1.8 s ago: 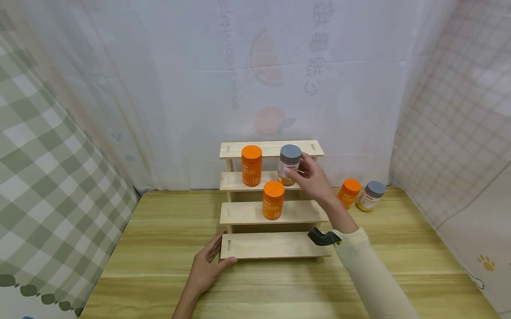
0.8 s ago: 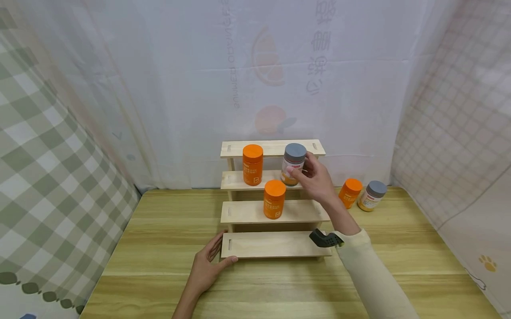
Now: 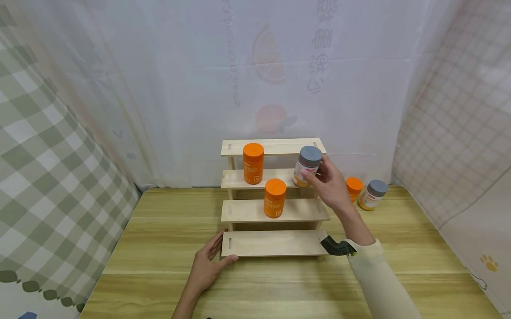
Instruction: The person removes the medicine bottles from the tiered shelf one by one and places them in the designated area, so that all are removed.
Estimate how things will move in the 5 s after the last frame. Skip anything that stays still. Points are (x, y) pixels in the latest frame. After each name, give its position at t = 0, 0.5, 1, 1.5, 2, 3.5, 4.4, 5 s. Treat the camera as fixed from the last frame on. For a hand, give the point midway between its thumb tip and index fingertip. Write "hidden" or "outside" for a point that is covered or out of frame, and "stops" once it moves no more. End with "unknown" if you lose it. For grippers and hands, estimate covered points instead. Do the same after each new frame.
clear medicine bottle with gray cap: (307, 167) (320, 169) (334, 171) (349, 174) (356, 184) (361, 209) stops
right hand: (311, 162) (324, 165) (338, 168) (354, 170) (361, 180) (368, 203) (369, 207) (372, 199)

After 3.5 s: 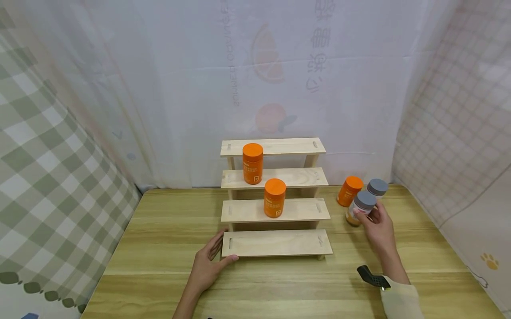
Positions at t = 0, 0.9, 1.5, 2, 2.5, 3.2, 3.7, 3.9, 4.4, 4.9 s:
right hand: (368, 202) (369, 206) (372, 198) (369, 189) (352, 181) (322, 175) (306, 170) (301, 168) (288, 163) (275, 158)

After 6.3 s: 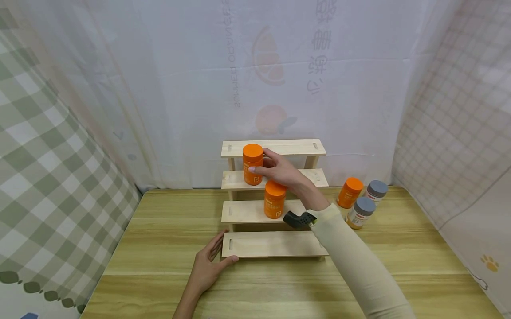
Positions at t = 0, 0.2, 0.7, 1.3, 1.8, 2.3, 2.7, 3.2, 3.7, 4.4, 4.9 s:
orange medicine bottle: (252, 165) (253, 165) (257, 164) (270, 164) (282, 167) (296, 168) (310, 172) (328, 177) (347, 180) (377, 185) (392, 190)
right hand: (254, 158) (255, 158) (259, 157) (271, 159) (286, 160) (301, 163) (316, 165) (333, 171) (353, 175) (384, 181) (402, 186)

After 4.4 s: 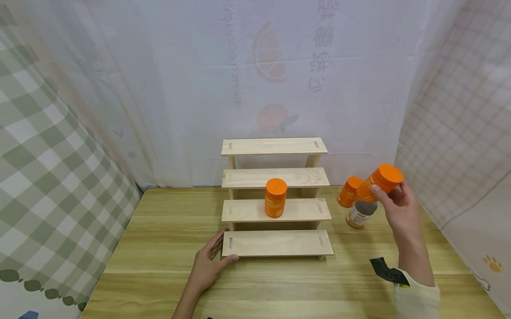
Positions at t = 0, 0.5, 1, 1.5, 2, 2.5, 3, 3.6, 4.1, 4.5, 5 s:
orange medicine bottle: (379, 184) (394, 190) (401, 196) (394, 205) (389, 211) stops
right hand: (386, 180) (404, 185) (410, 191) (402, 200) (396, 205) (392, 209) (395, 209) (404, 196) (395, 188) (377, 188) (352, 190)

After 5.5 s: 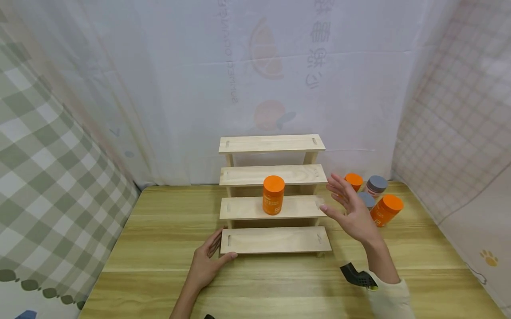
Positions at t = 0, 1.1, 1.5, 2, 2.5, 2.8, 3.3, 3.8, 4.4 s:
orange medicine bottle: (273, 195) (273, 195) (273, 195) (273, 195) (272, 196) (275, 195) (285, 197) (297, 196) (327, 193)
right hand: (334, 191) (301, 200) (286, 197) (275, 193) (273, 193) (276, 192) (287, 195) (300, 193) (332, 192)

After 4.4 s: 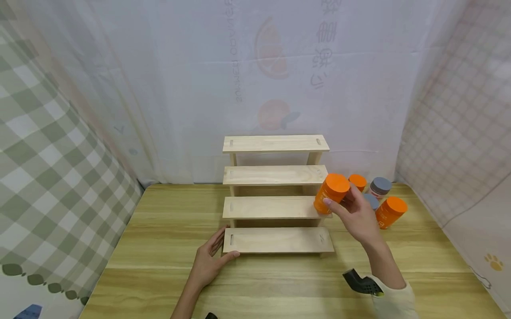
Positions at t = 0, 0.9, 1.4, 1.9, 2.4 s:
orange medicine bottle: (331, 194) (377, 211) (377, 222) (376, 233) (376, 235)
right hand: (336, 193) (382, 208) (382, 218) (383, 229) (381, 232)

